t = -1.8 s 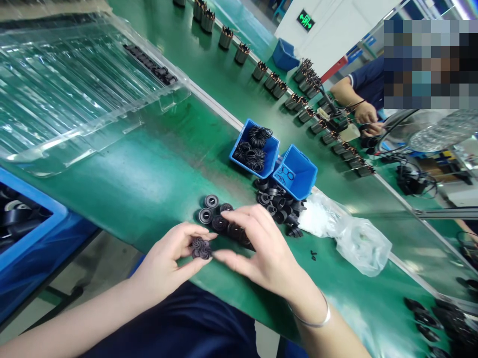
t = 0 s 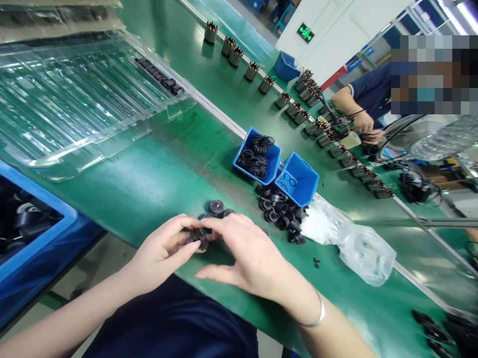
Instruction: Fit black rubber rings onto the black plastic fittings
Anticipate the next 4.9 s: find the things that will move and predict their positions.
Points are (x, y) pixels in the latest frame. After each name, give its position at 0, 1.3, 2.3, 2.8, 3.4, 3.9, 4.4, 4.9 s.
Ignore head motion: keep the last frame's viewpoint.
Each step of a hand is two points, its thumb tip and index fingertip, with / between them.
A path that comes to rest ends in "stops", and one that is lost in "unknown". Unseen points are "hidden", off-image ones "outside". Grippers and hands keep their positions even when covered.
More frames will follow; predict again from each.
bunch of small black rubber rings: (197, 239) (194, 235) (150, 165) (160, 131) (174, 87) stops
batch of round black plastic fittings: (219, 213) (219, 213) (219, 213) (219, 213) (219, 213) (229, 224) (286, 285) (347, 305)
left hand: (195, 243)/(203, 229) (194, 234)/(194, 225) (164, 173)/(163, 160) unknown
right hand: (198, 281)/(202, 222) (215, 227)/(205, 216) (266, 235)/(268, 220) (283, 247)/(288, 239) (276, 253)/(286, 229) (250, 286)/(268, 245) (319, 345)/(335, 313) (364, 342)/(393, 317)

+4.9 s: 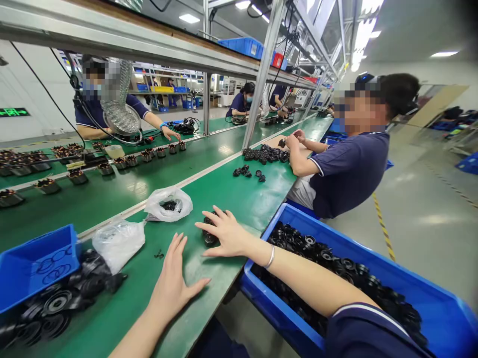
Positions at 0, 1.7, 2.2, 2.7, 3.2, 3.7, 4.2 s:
batch of round black plastic fittings: (211, 231) (217, 198) (240, 167) hidden hidden hidden hidden
right hand: (204, 258)/(197, 223) (212, 203)/(207, 188) (226, 166)/(228, 160) (231, 179)/(234, 175) (237, 173)/(240, 169) unknown

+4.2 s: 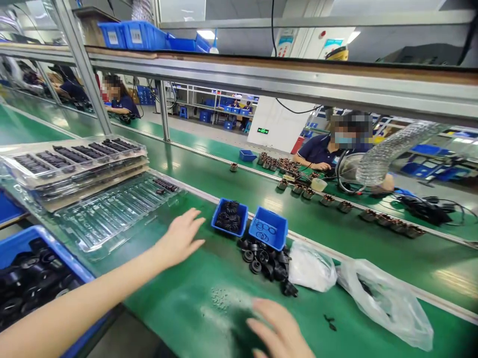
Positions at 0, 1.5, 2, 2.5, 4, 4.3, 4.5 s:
round black plastic fitting: hidden hidden hidden (173, 280) (256, 296) stops
right hand: (261, 351)/(250, 328) outside/(170, 353) outside/(171, 354) (196, 346)/(210, 278) (247, 304)/(246, 283) (244, 304)/(246, 281) (238, 300)/(234, 279)

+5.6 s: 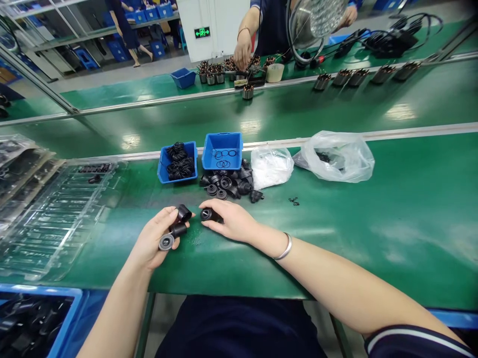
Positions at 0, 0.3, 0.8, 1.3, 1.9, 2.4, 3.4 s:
round black plastic fitting: (167, 241) (160, 241) (150, 240) (164, 244) (177, 228) (186, 216) (161, 216)
round black plastic fitting: (178, 230) (178, 226) (164, 226) (178, 222) (190, 213) stops
round black plastic fitting: (183, 213) (194, 219) (203, 206) (203, 206) (202, 208) (212, 215) (199, 211)
round black plastic fitting: (217, 218) (218, 222) (230, 220) (230, 222) (223, 218) (224, 218) (227, 216)
left hand: (181, 212)/(183, 213) (195, 225)/(190, 222) (168, 221)/(167, 211) (178, 215)/(184, 210) (204, 218)/(206, 199) (196, 216)/(194, 196) (169, 220)/(163, 207)
right hand: (205, 224)/(200, 210) (208, 224)/(201, 216) (226, 233)/(221, 214) (222, 231)/(224, 216) (213, 236)/(214, 208) (211, 230)/(213, 208) (215, 232)/(213, 209)

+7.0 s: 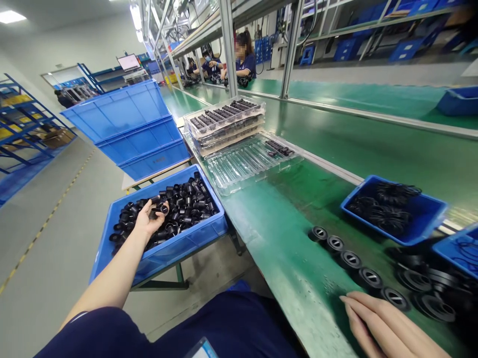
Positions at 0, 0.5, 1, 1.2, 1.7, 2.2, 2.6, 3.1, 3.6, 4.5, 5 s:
round black plastic fitting: hidden hidden hidden hidden (266, 220) (367, 310) (389, 314) stops
round black plastic fitting: hidden hidden hidden hidden hidden hidden (339, 283) (353, 304) (394, 300) (365, 287) (367, 286)
round black plastic fitting: hidden hidden hidden hidden hidden hidden hidden hidden (306, 257) (339, 268) (343, 267)
round black plastic fitting: hidden hidden hidden hidden hidden hidden (329, 294) (327, 298) (312, 278) hidden hidden
round black plastic fitting: hidden hidden hidden hidden (245, 242) (278, 268) (310, 293) (302, 285) (295, 277) hidden hidden

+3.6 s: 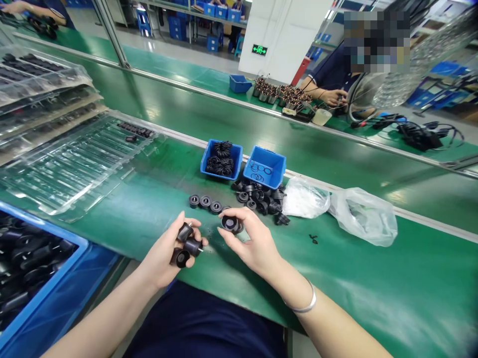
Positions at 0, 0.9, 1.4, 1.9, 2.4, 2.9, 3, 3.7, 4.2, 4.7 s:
round black plastic fitting: (184, 233) (210, 221) (213, 217) stops
round black plastic fitting: (193, 247) hidden hidden (185, 222) (186, 219) (199, 216) (201, 212) stops
round black plastic fitting: (180, 259) hidden hidden (175, 243) hidden hidden hidden (173, 212) (178, 216) (193, 214)
left hand: (186, 214)/(198, 225) (217, 230)/(217, 217) (211, 225)/(208, 211) (192, 221)/(188, 213) (192, 223)/(189, 209) (203, 223)/(198, 211) (206, 222)/(201, 207) (176, 205)/(179, 201) (189, 221)/(184, 199) (207, 231)/(215, 196)
right hand: (223, 230)/(223, 214) (226, 229)/(227, 212) (223, 233)/(231, 206) (227, 231)/(233, 205) (231, 229)/(233, 207) (236, 226)/(234, 210) (237, 226)/(233, 210) (238, 226)/(235, 212) (238, 225)/(234, 211) (224, 237)/(230, 203)

